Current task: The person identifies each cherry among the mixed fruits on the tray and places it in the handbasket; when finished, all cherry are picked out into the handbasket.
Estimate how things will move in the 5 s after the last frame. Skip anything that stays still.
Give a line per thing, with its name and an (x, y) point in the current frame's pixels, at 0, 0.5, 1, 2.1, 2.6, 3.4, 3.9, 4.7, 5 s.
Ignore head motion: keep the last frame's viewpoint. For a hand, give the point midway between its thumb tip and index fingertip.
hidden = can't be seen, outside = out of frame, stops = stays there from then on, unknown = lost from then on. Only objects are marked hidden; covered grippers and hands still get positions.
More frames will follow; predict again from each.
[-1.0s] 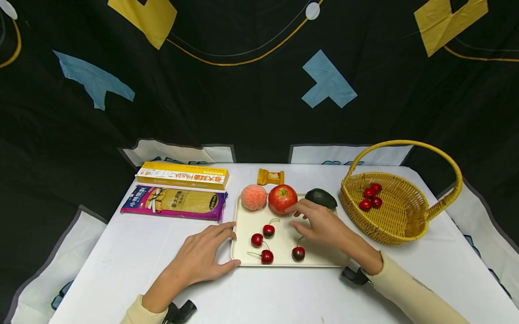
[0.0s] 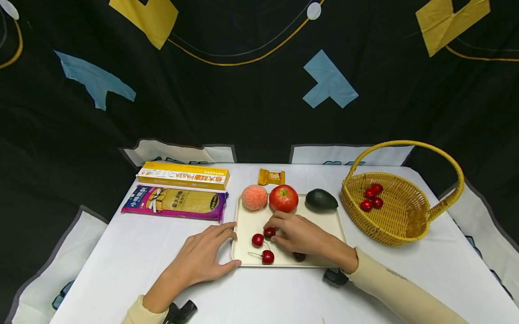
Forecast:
red cherry: (269, 232) (272, 233) (280, 228) (343, 200) (361, 195) (375, 202) (377, 202) stops
right hand: (263, 235) (267, 235) (274, 231) (336, 202) (353, 198) (365, 203) (367, 202) (362, 204) (362, 203)

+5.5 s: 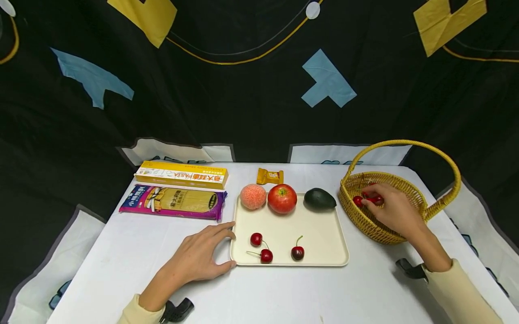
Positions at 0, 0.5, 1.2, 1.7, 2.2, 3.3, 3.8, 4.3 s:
dark red cherry: (298, 253) (298, 253) (298, 253) (298, 253) (299, 252) (336, 216) (355, 204) (365, 201)
right hand: (355, 197) (338, 209) (303, 235) (292, 247) (289, 253) (326, 217) (345, 204) (355, 201)

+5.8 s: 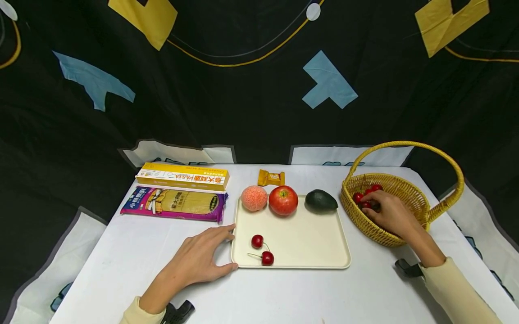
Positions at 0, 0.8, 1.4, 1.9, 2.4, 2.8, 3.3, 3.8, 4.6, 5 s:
red cherry: (268, 258) (268, 258) (268, 258) (268, 258) (268, 258) (268, 258) (264, 259) (269, 257) (297, 233) (320, 218)
right hand: (355, 206) (347, 199) (314, 213) (284, 238) (268, 251) (262, 255) (258, 258) (261, 258) (291, 235) (314, 219)

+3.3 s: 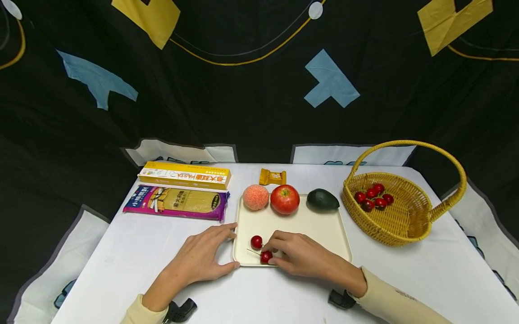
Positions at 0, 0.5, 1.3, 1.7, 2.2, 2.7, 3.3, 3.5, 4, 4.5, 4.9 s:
red cherry: (266, 257) (271, 256) (298, 232) (322, 218) (352, 205) (370, 204) (377, 205) stops
right hand: (260, 257) (263, 257) (293, 234) (316, 218) (345, 206) (363, 205) (369, 205) (368, 206) (367, 207) (346, 197) (311, 203)

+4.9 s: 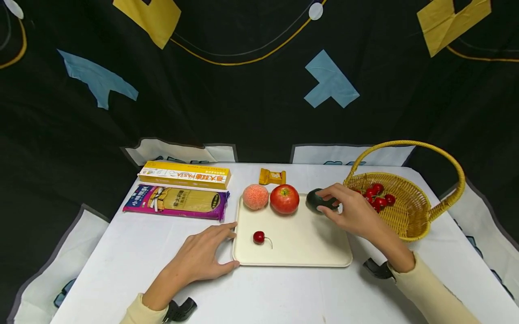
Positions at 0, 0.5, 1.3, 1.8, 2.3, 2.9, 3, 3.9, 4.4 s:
red cherry: (259, 238) (259, 238) (261, 240) (276, 233) (305, 220) (344, 207) (351, 205) (381, 205) (384, 208)
right hand: (311, 202) (274, 224) (254, 243) (268, 237) (298, 223) (335, 209) (343, 206) (371, 205) (374, 208)

